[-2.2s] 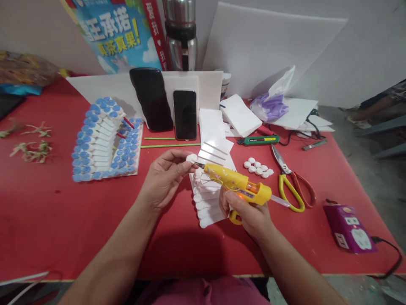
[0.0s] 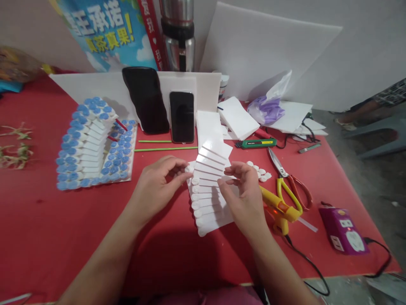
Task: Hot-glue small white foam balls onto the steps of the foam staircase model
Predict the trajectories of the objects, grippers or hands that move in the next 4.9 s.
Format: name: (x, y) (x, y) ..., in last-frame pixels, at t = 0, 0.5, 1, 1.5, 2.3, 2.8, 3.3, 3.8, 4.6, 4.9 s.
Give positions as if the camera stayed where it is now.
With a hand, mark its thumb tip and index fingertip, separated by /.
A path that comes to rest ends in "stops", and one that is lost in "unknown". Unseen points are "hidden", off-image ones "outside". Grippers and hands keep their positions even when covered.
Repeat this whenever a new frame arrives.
small white foam ball: (190, 169) (190, 169) (191, 171) (192, 170) (197, 168) (193, 173) (194, 174) (194, 175) (195, 176) (197, 177)
left hand: (193, 172)/(189, 170) (193, 173)/(189, 170) (194, 174)/(196, 171) (193, 175)/(196, 170) (187, 176)/(182, 172) (196, 183)/(195, 173) (198, 186)/(201, 177) (199, 185)/(199, 181) (199, 189)/(200, 182) (200, 186)/(200, 180)
right hand: (222, 181)/(232, 167) (222, 181)/(222, 172) (205, 173)/(193, 170) (198, 172)/(194, 170) (204, 172)/(203, 168) (196, 175)/(194, 173) (198, 176)/(193, 175) (198, 178)/(191, 169) (198, 178)/(195, 178) (209, 181)/(209, 178)

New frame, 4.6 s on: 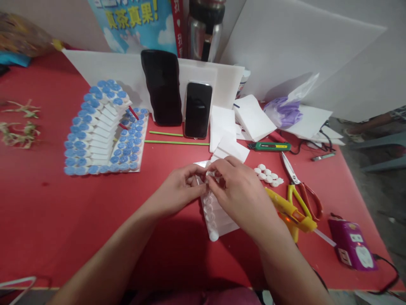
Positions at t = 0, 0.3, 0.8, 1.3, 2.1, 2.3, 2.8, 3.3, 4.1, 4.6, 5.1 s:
white foam staircase model: (219, 188) (221, 187) (221, 187) (223, 184) (224, 184) (224, 183) (223, 186) (221, 187) (224, 188) (226, 193) (223, 192)
left hand: (214, 188)/(212, 180) (215, 184)/(212, 178) (215, 174)/(211, 170) (219, 174)/(214, 170) (221, 175)/(217, 170) (218, 172)/(214, 171) (212, 168)/(212, 175) (214, 174)/(211, 171) (201, 154)/(207, 157) (203, 162)/(203, 165) (207, 165)/(207, 170)
right hand: (212, 175)/(208, 175) (225, 180)/(225, 177) (233, 183)/(232, 182) (214, 186)/(216, 183) (213, 181)/(219, 187) (212, 185)/(219, 187) (222, 179)/(216, 175) (230, 182)/(228, 177) (248, 235)/(244, 224) (252, 239)/(247, 230) (244, 223)/(243, 210)

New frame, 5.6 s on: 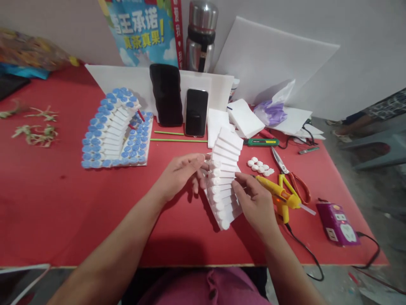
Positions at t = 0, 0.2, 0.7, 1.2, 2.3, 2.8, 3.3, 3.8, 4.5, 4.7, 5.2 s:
yellow hot glue gun: (279, 193) (279, 193) (279, 193) (279, 193) (277, 189) (281, 196) (298, 183) (277, 170) (285, 175) (284, 176) (298, 175)
white foam staircase model: (223, 176) (223, 176) (219, 178) (216, 175) (229, 165) stops
small white foam ball: (216, 172) (216, 172) (208, 169) (196, 170) hidden hidden hidden hidden hidden hidden hidden
small white foam ball: hidden hidden hidden hidden hidden hidden (198, 125) (196, 138) (218, 154) (218, 153) (228, 165)
left hand: (206, 157)/(213, 160) (206, 163)/(211, 158) (205, 158)/(205, 164) (194, 144)/(202, 148) (269, 169)/(271, 169) (274, 167)/(270, 168) (204, 129)/(200, 124) (201, 143)/(196, 136) (222, 159)/(223, 151) (221, 158)/(224, 150) (231, 169)/(233, 162)
right hand: (234, 182)/(231, 176) (234, 181)/(231, 175) (229, 185)/(227, 176) (229, 198)/(227, 185) (268, 193)/(270, 196) (276, 202)/(278, 207) (279, 189)/(269, 190) (262, 179)/(256, 181) (268, 183)/(263, 184) (268, 183)/(263, 184) (280, 181)/(276, 183)

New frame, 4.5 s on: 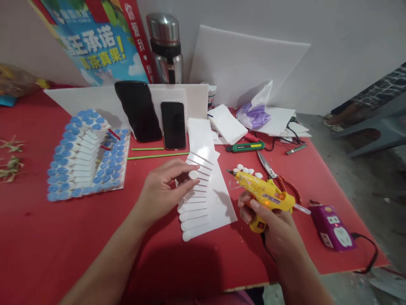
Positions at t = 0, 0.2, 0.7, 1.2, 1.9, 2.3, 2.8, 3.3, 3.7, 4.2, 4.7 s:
yellow hot glue gun: (265, 192) (264, 194) (280, 191) (282, 194) (286, 197) (286, 198) (281, 200) (271, 202) (274, 203) (277, 207) (269, 211)
small white foam ball: (193, 175) (193, 174) (204, 186) (212, 194) (222, 195) (224, 197) (239, 208) (237, 211) (238, 211) (237, 217) (236, 217)
left hand: (198, 180)/(200, 170) (197, 179)/(199, 170) (208, 190)/(209, 182) (224, 201)/(214, 195) (217, 194)/(222, 194) (219, 197)/(226, 193) (240, 208)/(237, 208) (240, 206)/(244, 206) (244, 212)/(236, 216) (241, 225)/(237, 210) (231, 222)/(237, 204)
right hand: (250, 200)/(246, 201) (250, 201)/(246, 201) (263, 197)/(259, 198) (264, 199)/(259, 200) (266, 201)/(262, 203) (266, 202)/(262, 204) (250, 211)/(253, 206) (242, 210)/(242, 206) (242, 214)/(241, 207) (248, 215)/(250, 211) (239, 219)/(242, 213)

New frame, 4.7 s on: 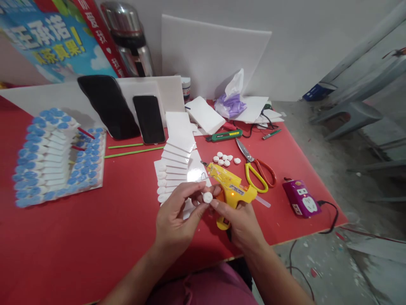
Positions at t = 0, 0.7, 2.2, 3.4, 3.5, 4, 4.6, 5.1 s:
yellow hot glue gun: (231, 186) (248, 178) (264, 173) (200, 182) (198, 183) (197, 183) (195, 186) (195, 186)
left hand: (205, 203)/(205, 185) (212, 199)/(217, 191) (230, 165)/(232, 169) (148, 167)/(152, 159) (148, 167)/(153, 159) (149, 168)/(154, 161) (150, 170)/(153, 162) (150, 168)/(150, 162)
right hand: (209, 199)/(213, 195) (230, 184)/(233, 189) (250, 173)/(249, 175) (181, 196)/(188, 209) (179, 196)/(188, 212) (177, 195)/(190, 217) (172, 196)/(183, 214) (173, 196)/(185, 215)

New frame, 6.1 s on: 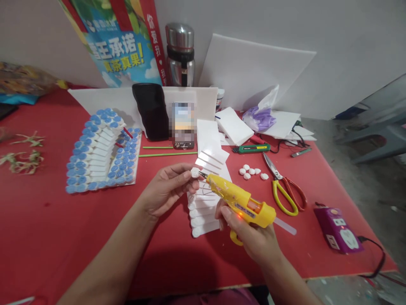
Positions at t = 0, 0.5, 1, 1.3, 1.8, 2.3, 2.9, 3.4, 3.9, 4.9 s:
yellow hot glue gun: (240, 200) (240, 200) (239, 201) (241, 201) (240, 201) (260, 193) (280, 202) (270, 203) (275, 203) (275, 203)
small white foam ball: (195, 172) (194, 173) (196, 175) (195, 174) (193, 172) (190, 168) (195, 163) (197, 165) (191, 158) (194, 163)
left hand: (196, 175)/(198, 169) (194, 174)/(199, 170) (195, 176)/(201, 172) (194, 176)/(199, 173) (194, 176)/(192, 167) (192, 173)/(190, 166) (196, 167)/(196, 160) (199, 170)/(198, 162) (195, 163)/(193, 160) (197, 164)/(195, 163)
right hand: (222, 205)/(220, 219) (222, 207)/(227, 225) (219, 206)/(226, 226) (221, 206)/(227, 227) (219, 207)/(227, 228) (239, 199)/(238, 217) (263, 202)/(259, 206) (262, 207)/(264, 204) (297, 208)/(299, 187) (214, 164)/(207, 154)

